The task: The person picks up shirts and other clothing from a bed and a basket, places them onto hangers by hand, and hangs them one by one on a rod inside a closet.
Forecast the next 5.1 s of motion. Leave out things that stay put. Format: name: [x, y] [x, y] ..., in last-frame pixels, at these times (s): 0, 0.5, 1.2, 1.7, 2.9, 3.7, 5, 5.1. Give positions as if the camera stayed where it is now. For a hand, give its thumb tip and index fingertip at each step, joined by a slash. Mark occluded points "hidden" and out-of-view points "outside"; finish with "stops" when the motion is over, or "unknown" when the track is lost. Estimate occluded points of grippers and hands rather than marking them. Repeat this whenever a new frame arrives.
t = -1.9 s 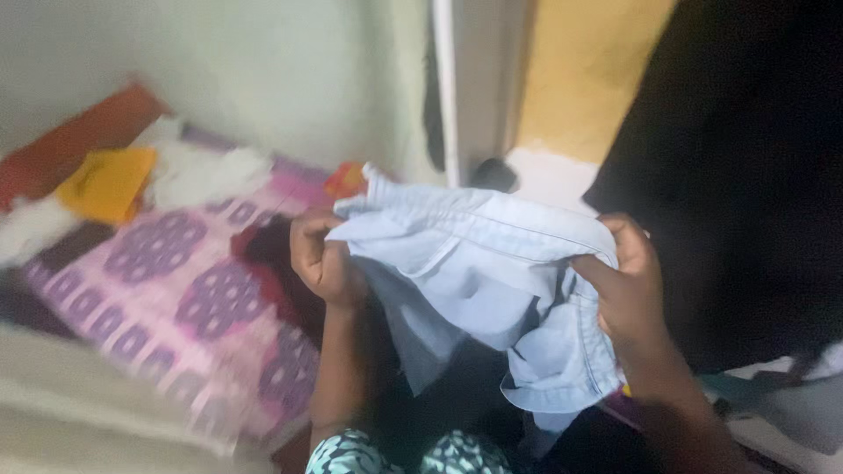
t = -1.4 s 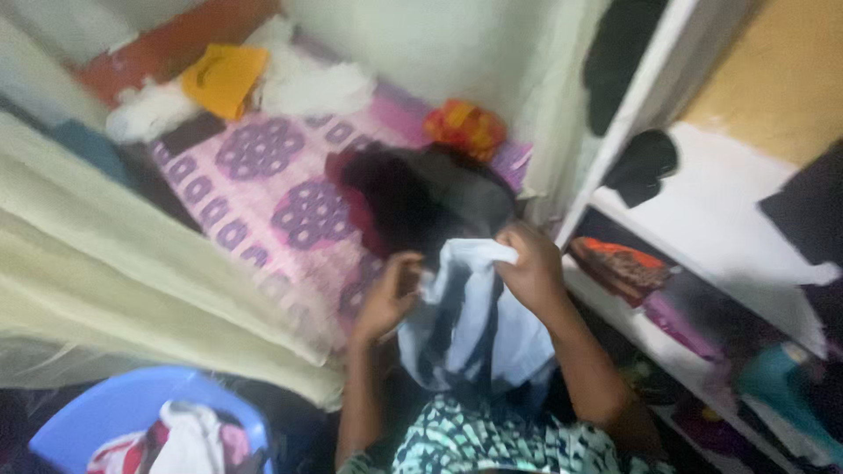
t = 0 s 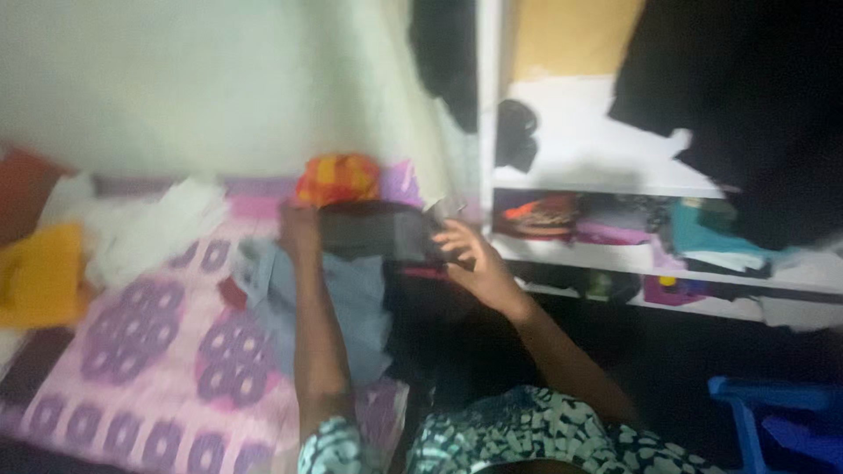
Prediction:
left hand: [310, 206]/[291, 201] [599, 145]/[598, 139] outside outside outside outside outside outside
right hand: [448, 269]/[448, 221] [576, 244]/[577, 216] [781, 221]/[774, 212] [810, 115]/[802, 109] outside outside outside outside

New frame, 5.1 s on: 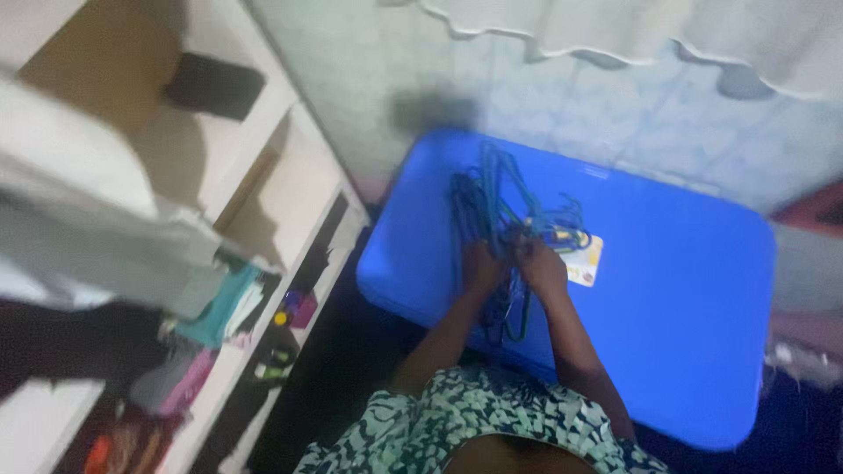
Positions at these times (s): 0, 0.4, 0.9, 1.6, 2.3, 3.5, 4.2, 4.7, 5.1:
bunch of blue hangers: [511, 230] [507, 212] stops
left hand: [505, 254]/[495, 252] [430, 279]/[416, 268] [279, 399]/[253, 393] outside unknown
right hand: [517, 247]/[528, 247] [426, 278]/[428, 269] [242, 395]/[242, 374] outside unknown

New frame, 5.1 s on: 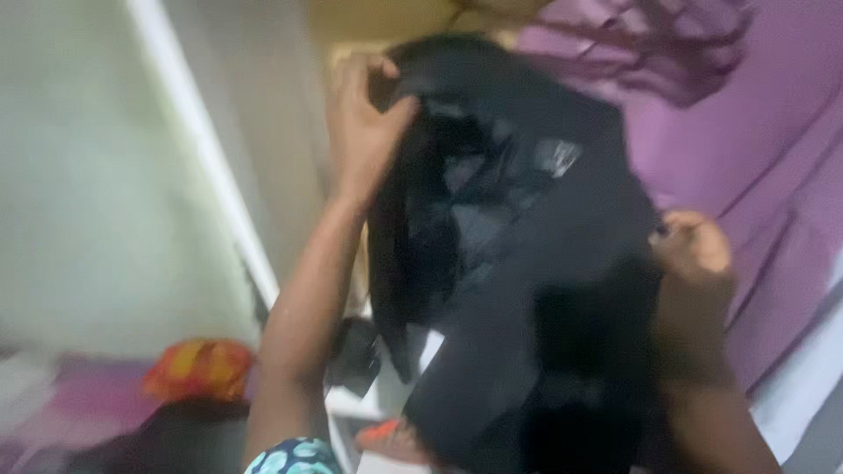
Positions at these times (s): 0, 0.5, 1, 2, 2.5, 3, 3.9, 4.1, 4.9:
black jacket: [520, 270] [385, 376] outside outside outside outside hidden hidden hidden
purple button-up shirt: [751, 171] [751, 171] [751, 171] [751, 171] [751, 171] [751, 171] [751, 171] [751, 171] [713, 238]
left hand: [409, 109]/[389, 84] [191, 211]/[142, 177] [239, 473]/[176, 407] outside outside outside outside/[572, 468] [608, 385]/[604, 379] [707, 126]/[702, 109]
right hand: [666, 230]/[662, 234] [536, 213]/[539, 208] [250, 384]/[258, 385] outside outside/[267, 472] outside outside [676, 454]/[676, 438] [706, 152]/[712, 132]

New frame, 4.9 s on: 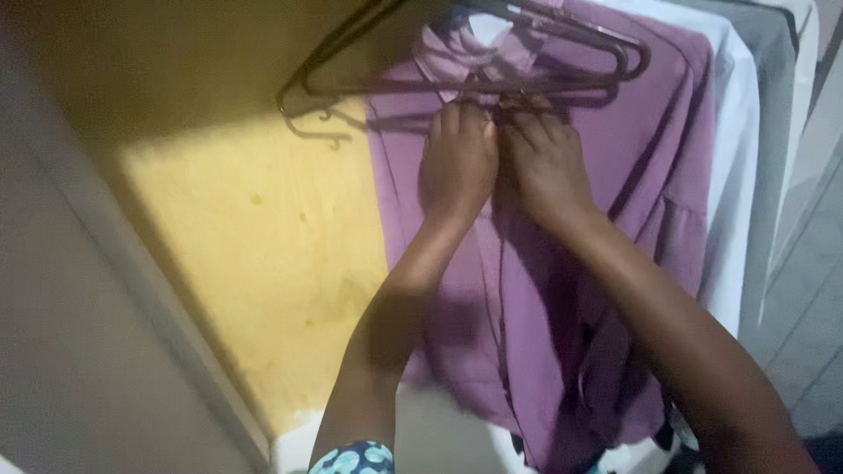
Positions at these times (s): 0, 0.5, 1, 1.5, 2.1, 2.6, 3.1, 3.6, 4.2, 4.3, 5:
purple button-up shirt: [547, 250] [551, 176] [548, 180] [547, 176] [551, 197] [553, 200] [552, 195] [551, 207] [556, 211] [553, 212] [551, 217]
left hand: [491, 126]/[477, 106] [468, 96]/[466, 83] [457, 75]/[457, 64] [456, 74]/[458, 62] [459, 99]/[463, 87] [456, 99]/[456, 85] [452, 101]/[458, 80] [460, 94]/[462, 85] [459, 94]/[461, 82] [456, 96]/[459, 87] [443, 103]/[446, 98]
right hand: [503, 158]/[499, 131] [483, 70]/[486, 41] [476, 39]/[477, 32] [487, 91]/[474, 75] [545, 307]/[537, 295] [563, 300]/[554, 280] [594, 277]/[578, 252] [533, 170]/[529, 135] [477, 87]/[485, 89] [476, 91]/[485, 88] [484, 96]/[478, 90]

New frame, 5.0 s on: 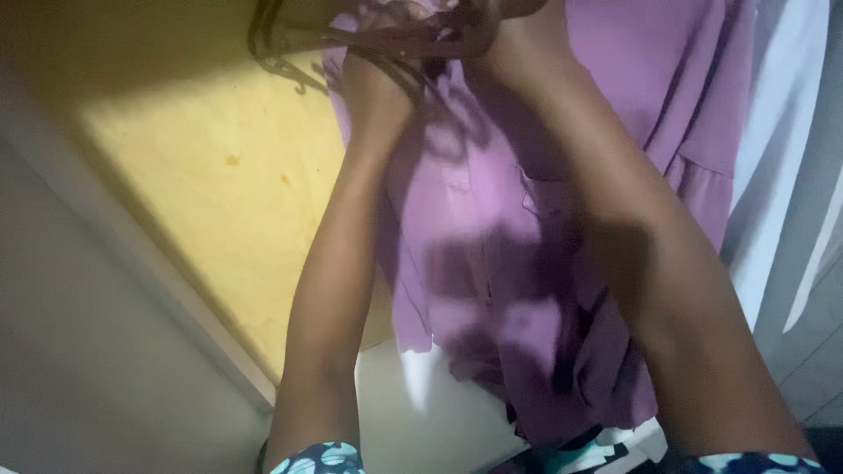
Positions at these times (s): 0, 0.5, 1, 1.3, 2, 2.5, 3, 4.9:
purple button-up shirt: [527, 204] [529, 204] [533, 205] [529, 202] [513, 212] [523, 215] [522, 214] [515, 223]
left hand: [413, 41]/[418, 34] [424, 49]/[425, 36] [419, 50]/[404, 2] [417, 33]/outside [389, 18]/outside [387, 45]/[381, 38] [437, 130]/[424, 122] [366, 136]/[371, 137]
right hand: [463, 31]/[457, 22] [448, 27]/[458, 25] [444, 49]/[461, 20] [441, 8]/outside [447, 14]/[425, 12] [451, 123]/[457, 101] [457, 115]/[456, 104] [466, 155]/[482, 137]

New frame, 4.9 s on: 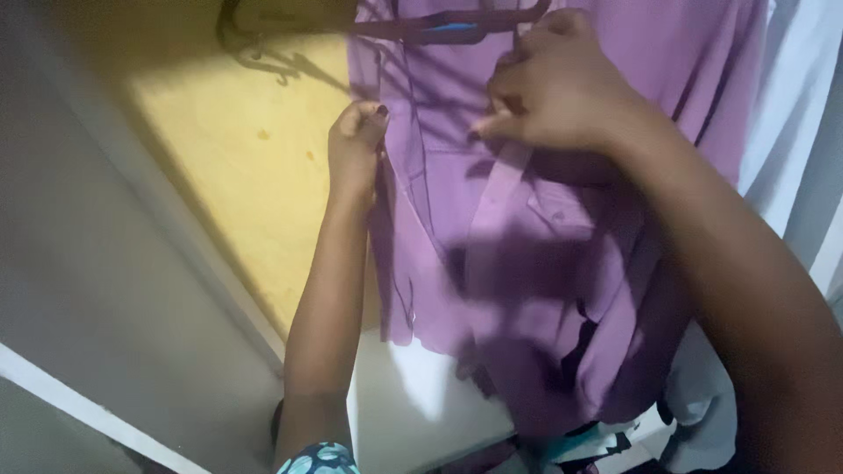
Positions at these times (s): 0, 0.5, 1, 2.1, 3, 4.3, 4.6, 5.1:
purple button-up shirt: [527, 204] [533, 202] [529, 206] [496, 211] [501, 216] [507, 228] stops
left hand: [385, 113]/[389, 115] [404, 112]/[377, 82] [429, 147]/[402, 103] [422, 275]/[416, 276] [371, 273]/[372, 279] [412, 297]/[406, 293] [415, 291]/[413, 284] [403, 285]/[403, 278]

